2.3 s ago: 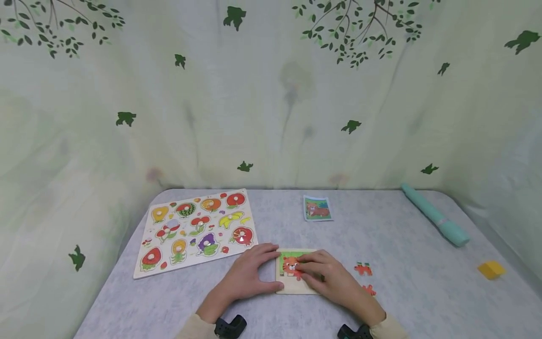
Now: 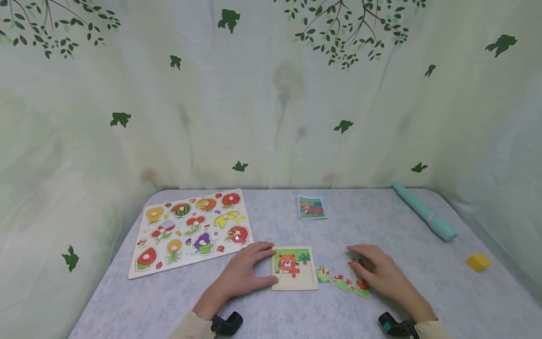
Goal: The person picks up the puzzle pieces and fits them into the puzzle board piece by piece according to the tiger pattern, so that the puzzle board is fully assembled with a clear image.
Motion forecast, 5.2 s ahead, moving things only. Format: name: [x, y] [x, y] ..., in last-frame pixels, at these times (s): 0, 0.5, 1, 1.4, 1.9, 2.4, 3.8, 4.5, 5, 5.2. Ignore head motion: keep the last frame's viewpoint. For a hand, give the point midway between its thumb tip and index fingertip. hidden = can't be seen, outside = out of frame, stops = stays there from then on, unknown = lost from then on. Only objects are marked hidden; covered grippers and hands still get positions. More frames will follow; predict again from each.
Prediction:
orange tiger back puzzle piece: [357, 263] [356, 263] [355, 262] [353, 261] [349, 259] [342, 257] [315, 261] [303, 266] stops
right hand: [340, 257] [349, 260] [347, 261] [346, 261] [341, 259] [333, 258] [308, 263] [300, 268] stops

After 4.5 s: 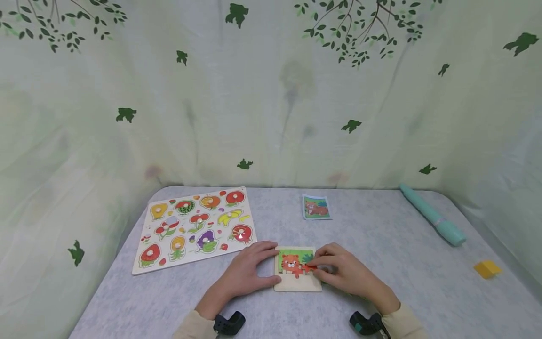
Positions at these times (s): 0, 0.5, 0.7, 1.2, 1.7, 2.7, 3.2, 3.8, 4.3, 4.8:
right hand: [303, 270] [301, 270] [301, 270] [301, 270] [300, 267] [314, 269] stops

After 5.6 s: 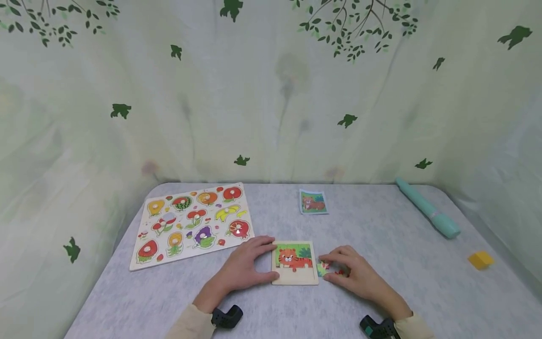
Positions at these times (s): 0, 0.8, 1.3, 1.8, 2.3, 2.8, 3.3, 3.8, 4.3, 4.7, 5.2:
green corner puzzle piece: [323, 268] [322, 267] [322, 266] [321, 264] [319, 264] [311, 264] [302, 268] [289, 272] [284, 273] stops
right hand: [313, 267] [314, 267] [313, 265] [312, 264] [310, 264] [303, 262] [293, 267] [281, 269] [274, 272] stops

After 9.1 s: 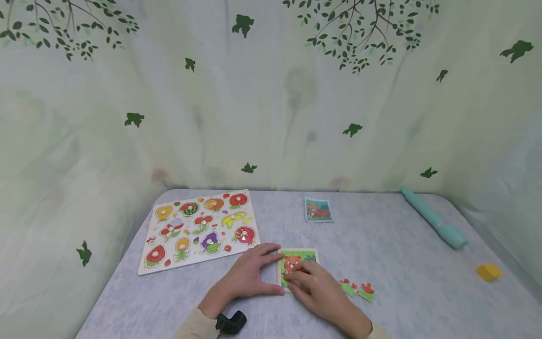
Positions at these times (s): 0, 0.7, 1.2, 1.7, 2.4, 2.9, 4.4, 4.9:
right hand: [277, 283] [278, 282] [280, 277] [287, 276] [309, 278] [323, 274] [336, 286] [333, 282]

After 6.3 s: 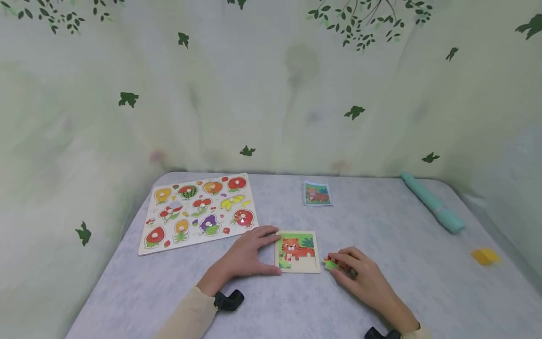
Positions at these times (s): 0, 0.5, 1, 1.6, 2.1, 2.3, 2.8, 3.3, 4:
green puzzle piece with tiger paws: [330, 264] [331, 263] [330, 263] [326, 263] [326, 263] [326, 263] [324, 262] [323, 261] [310, 257]
right hand: [321, 264] [321, 263] [320, 263] [317, 263] [317, 263] [316, 263] [316, 261] [315, 260] [302, 256]

